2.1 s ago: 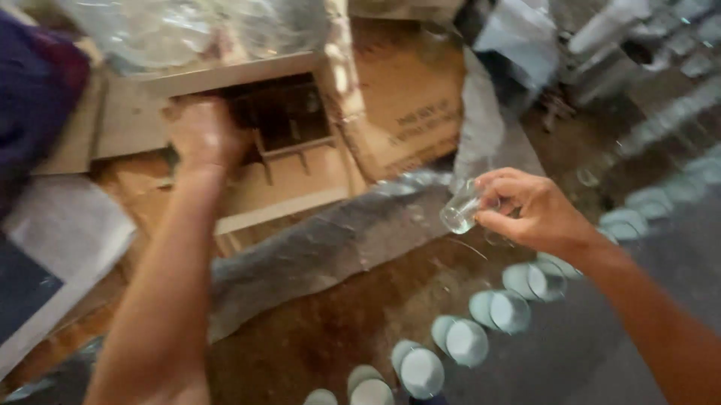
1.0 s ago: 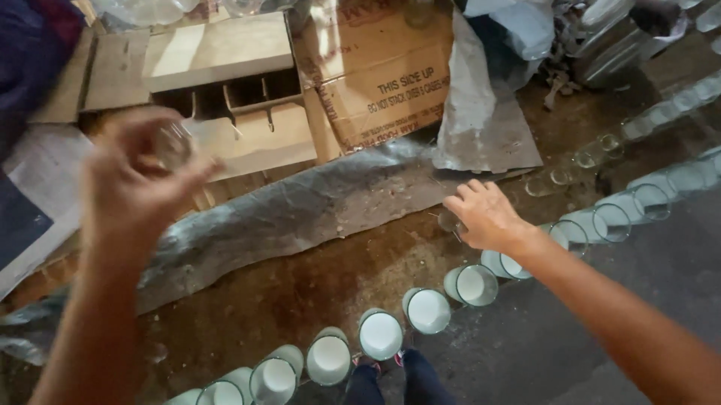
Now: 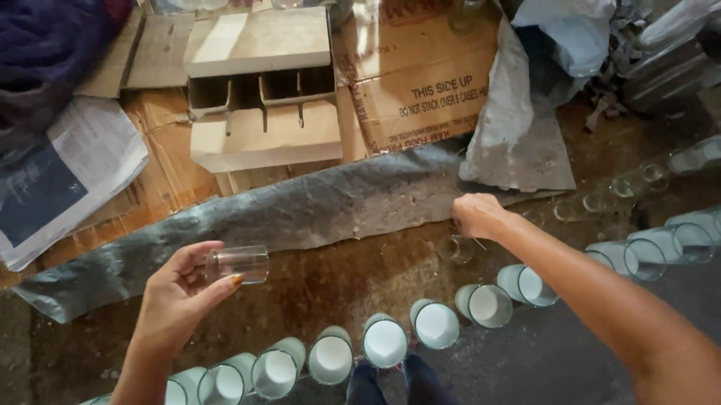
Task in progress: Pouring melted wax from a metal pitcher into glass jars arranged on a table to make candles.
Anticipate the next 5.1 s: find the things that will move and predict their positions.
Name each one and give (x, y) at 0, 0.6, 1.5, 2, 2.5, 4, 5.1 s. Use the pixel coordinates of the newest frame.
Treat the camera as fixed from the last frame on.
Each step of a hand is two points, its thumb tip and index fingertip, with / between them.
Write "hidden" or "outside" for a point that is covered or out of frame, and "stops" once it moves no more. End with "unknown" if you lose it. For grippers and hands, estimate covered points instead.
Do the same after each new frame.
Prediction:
cardboard box with dividers: (264, 92) (264, 92) (264, 92) (264, 92) (264, 92) (273, 74) (265, 89)
small clear glass jar: (238, 266) (312, 251) (396, 233) (439, 246) (431, 246) (440, 248) (440, 248)
small clear glass jar: hidden hidden hidden hidden hidden (311, 54) (321, 38)
short white wick: (475, 241) (462, 213) (437, 163) (437, 163) (437, 163) hidden hidden
left hand: (236, 282)/(225, 248) (314, 264)/(302, 231) (378, 236)/(392, 225) (443, 262)/(448, 234) (430, 262)/(438, 234) (211, 57)/(221, 31) (321, 264)/(324, 265)
right hand: (464, 224)/(467, 226) (471, 225)/(473, 227) (487, 259)/(476, 234) (535, 237)/(529, 191) (513, 256)/(508, 226) (326, 49)/(313, 34) (313, 55)/(334, 31)

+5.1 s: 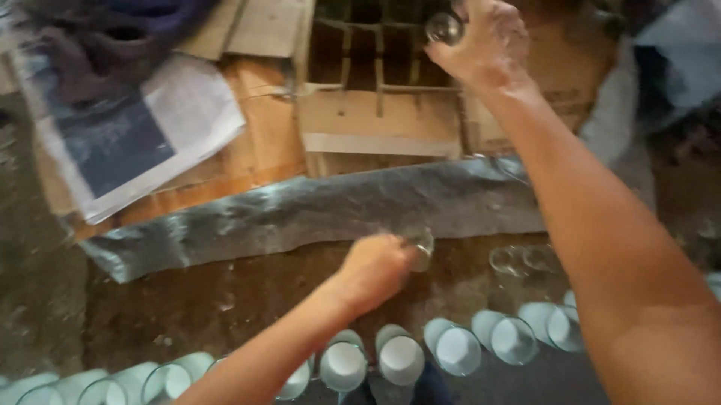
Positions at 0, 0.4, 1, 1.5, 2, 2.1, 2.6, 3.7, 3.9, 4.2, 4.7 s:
cardboard box with dividers: (383, 62) (383, 62) (383, 62) (383, 62) (383, 62) (383, 62) (376, 60) (396, 69) (396, 63) (378, 76) (378, 76)
small clear glass jar: (417, 250) (469, 265) stops
small clear glass jar: (444, 28) (594, 84) (496, 246) (430, 267) (436, 268) stops
small clear glass jar: hidden hidden hidden hidden hidden hidden hidden outside outside (539, 84) (556, 200)
small clear glass jar: hidden hidden hidden hidden hidden hidden hidden hidden hidden outside (395, 264)
left hand: (399, 261)/(403, 263) (460, 276)/(462, 281) (505, 270)/(501, 216) (433, 282)/(433, 262) (363, 157)/(362, 155) (299, 92)/(304, 82) (305, 13)/outside outside/(369, 6) outside/(363, 4) outside (384, 258)/(384, 254)
right hand: (431, 45)/(460, 22) (609, 96)/(625, 71) (521, 230)/(495, 221) (540, 237)/(535, 211) (509, 197)/(502, 175) (481, 166)/(474, 146) (430, 43)/(418, 41) outside outside (576, 110)/(541, 72) (548, 239)/(539, 189)

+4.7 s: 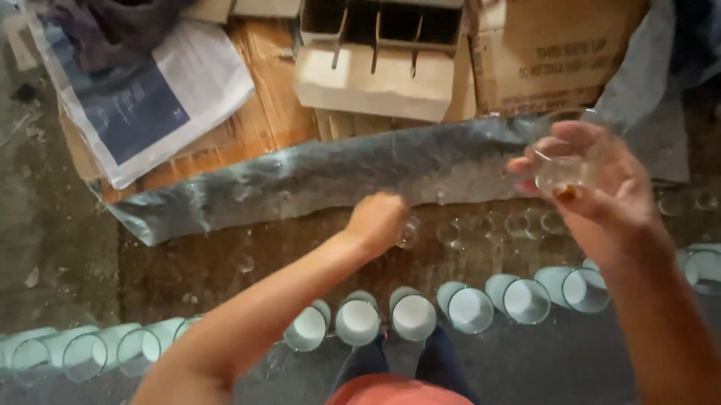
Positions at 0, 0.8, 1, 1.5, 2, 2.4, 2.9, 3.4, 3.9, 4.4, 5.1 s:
cardboard box with dividers: (380, 39) (380, 39) (380, 39) (380, 39) (377, 38) (384, 31) (394, 26) (399, 26) (375, 34) stops
small clear glass jar: (569, 155) (430, 220) (377, 241) (375, 248) (373, 254) stops
small clear glass jar: hidden hidden hidden hidden hidden hidden hidden hidden outside outside (331, 248)
small clear glass jar: hidden hidden hidden hidden hidden hidden hidden hidden outside outside (274, 227)
left hand: (395, 227)/(394, 223) (378, 217)/(368, 219) (308, 218)/(304, 216) (289, 200)/(292, 191) outside outside outside outside outside (146, 10)/outside (278, 253)/(278, 214)
right hand: (559, 197)/(552, 145) (423, 244)/(422, 191) (381, 260)/(364, 224) (375, 271)/(350, 224) (414, 43)/(404, 32) (429, 27)/(418, 19) outside outside outside outside (339, 256)/(340, 250)

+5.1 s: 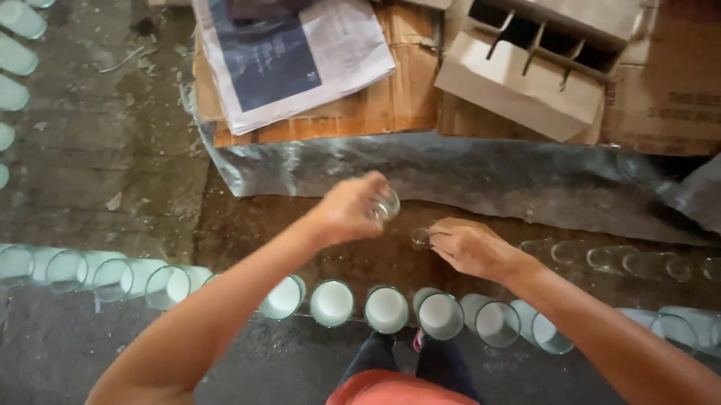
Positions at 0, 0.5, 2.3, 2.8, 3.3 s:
small clear glass jar: (425, 239) (419, 247) hidden (403, 245) (403, 245)
small clear glass jar: (382, 205) (378, 238) hidden hidden hidden
left hand: (381, 231)/(388, 193) (366, 258)/(381, 228) unknown
right hand: (433, 248)/(435, 243) (426, 257)/(429, 254) outside outside outside

